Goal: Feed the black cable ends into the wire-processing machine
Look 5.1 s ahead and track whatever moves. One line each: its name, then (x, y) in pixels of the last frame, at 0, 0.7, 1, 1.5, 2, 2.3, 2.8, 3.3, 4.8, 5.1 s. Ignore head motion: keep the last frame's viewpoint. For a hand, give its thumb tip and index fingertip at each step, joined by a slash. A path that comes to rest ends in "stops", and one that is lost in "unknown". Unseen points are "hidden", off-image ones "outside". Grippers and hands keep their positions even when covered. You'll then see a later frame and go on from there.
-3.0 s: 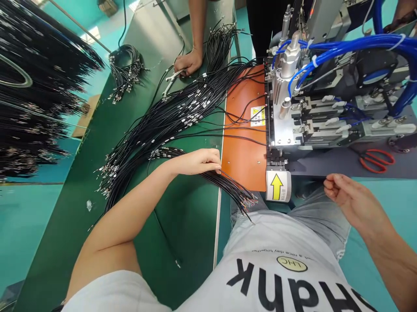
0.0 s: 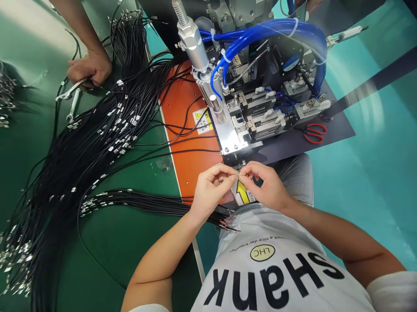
black cable with stripped ends: (150, 193) (146, 193) (147, 194) (149, 192) (162, 183) (168, 178) (174, 176) stops
left hand: (238, 177)/(237, 175) (236, 175)/(235, 174) (237, 174)/(236, 176) (240, 177)/(240, 179) (228, 174)/(236, 165) (228, 170)/(236, 162) (227, 169)/(237, 163) (228, 170)/(237, 163) stops
right hand: (242, 178)/(242, 181) (241, 178)/(240, 177) (242, 175)/(240, 175) (244, 174)/(245, 178) (245, 162)/(247, 164) (243, 159)/(247, 161) (244, 158)/(247, 161) stops

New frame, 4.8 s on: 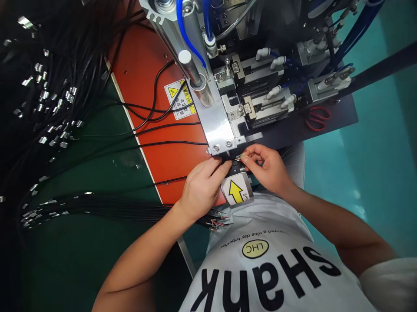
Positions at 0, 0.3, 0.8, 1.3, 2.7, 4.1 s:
black cable with stripped ends: (137, 189) (137, 188) (130, 191) (132, 190) (129, 197) (101, 204)
left hand: (221, 174)/(232, 164) (222, 173)/(233, 163) (222, 173)/(232, 164) (223, 174)/(232, 163) (224, 175)/(229, 164) (192, 199)/(193, 176)

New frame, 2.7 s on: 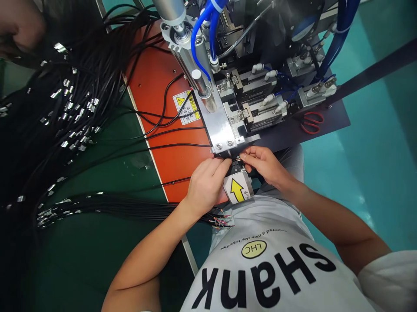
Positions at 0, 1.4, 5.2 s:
black cable with stripped ends: (143, 190) (120, 195) hidden
left hand: (225, 172)/(230, 163) (197, 194)/(198, 173) (22, 226)/(34, 225)
right hand: (238, 155)/(242, 160) (243, 155)/(242, 160) (259, 208)/(251, 193)

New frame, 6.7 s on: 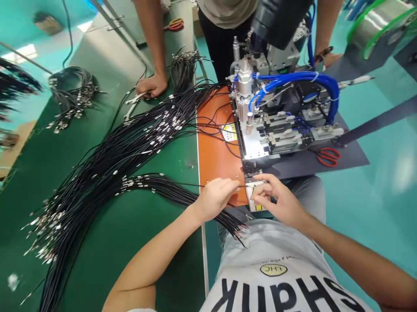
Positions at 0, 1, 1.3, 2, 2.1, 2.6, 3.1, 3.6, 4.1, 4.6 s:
black cable with stripped ends: (166, 178) (189, 171) (190, 171) (188, 172) (189, 172) (186, 172) (188, 173) (190, 172) stops
left hand: (239, 192)/(242, 189) (252, 182)/(255, 185) (252, 182)/(254, 180) (253, 183)/(253, 183) (251, 183)/(251, 182) (250, 180)/(248, 179) (251, 180)/(251, 177) (252, 177)/(254, 179) (255, 177)/(251, 177) (253, 175)/(251, 176)
right hand: (254, 196)/(252, 181) (260, 180)/(261, 181) (260, 185)/(258, 186) (258, 180)/(259, 182) (256, 180)/(257, 182) (259, 183)/(259, 180) (254, 183)/(253, 186) (258, 183)/(255, 186) stops

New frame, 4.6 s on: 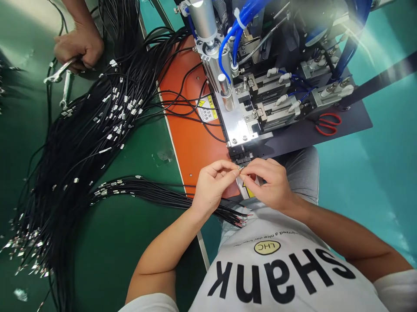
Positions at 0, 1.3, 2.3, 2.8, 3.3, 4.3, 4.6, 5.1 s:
left hand: (240, 171)/(238, 171) (241, 174)/(240, 175) (245, 177)/(242, 179) (244, 175)/(240, 176) (242, 173)/(239, 176) (242, 172)/(239, 175) (242, 174)/(240, 176) (233, 192)/(237, 187)
right hand: (245, 174)/(242, 179) (246, 171)/(246, 172) (251, 172)/(249, 176) (247, 174)/(247, 175) (245, 175)/(245, 174) (245, 173)/(245, 174) (246, 172)/(244, 173) (256, 187)/(259, 193)

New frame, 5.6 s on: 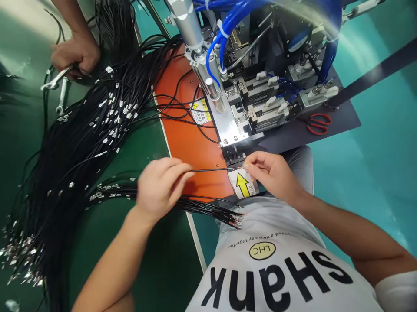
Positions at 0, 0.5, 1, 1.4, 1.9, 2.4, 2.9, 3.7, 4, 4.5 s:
black cable with stripped ends: (143, 176) (147, 166) (153, 161) stops
left hand: (194, 177)/(197, 172) (226, 167)/(231, 161) (224, 163)/(235, 155) (224, 162)/(235, 155) (227, 161)/(236, 155) (228, 162)/(236, 155) (227, 164)/(236, 156) (227, 163)/(235, 157) stops
right hand: (242, 166)/(244, 171) (244, 155)/(246, 158) (244, 150)/(246, 154) (245, 150)/(246, 154) (247, 151)/(247, 153) (244, 150)/(247, 153) (243, 148)/(245, 150) (247, 157)/(247, 159) (249, 152)/(248, 155) (250, 150)/(247, 151)

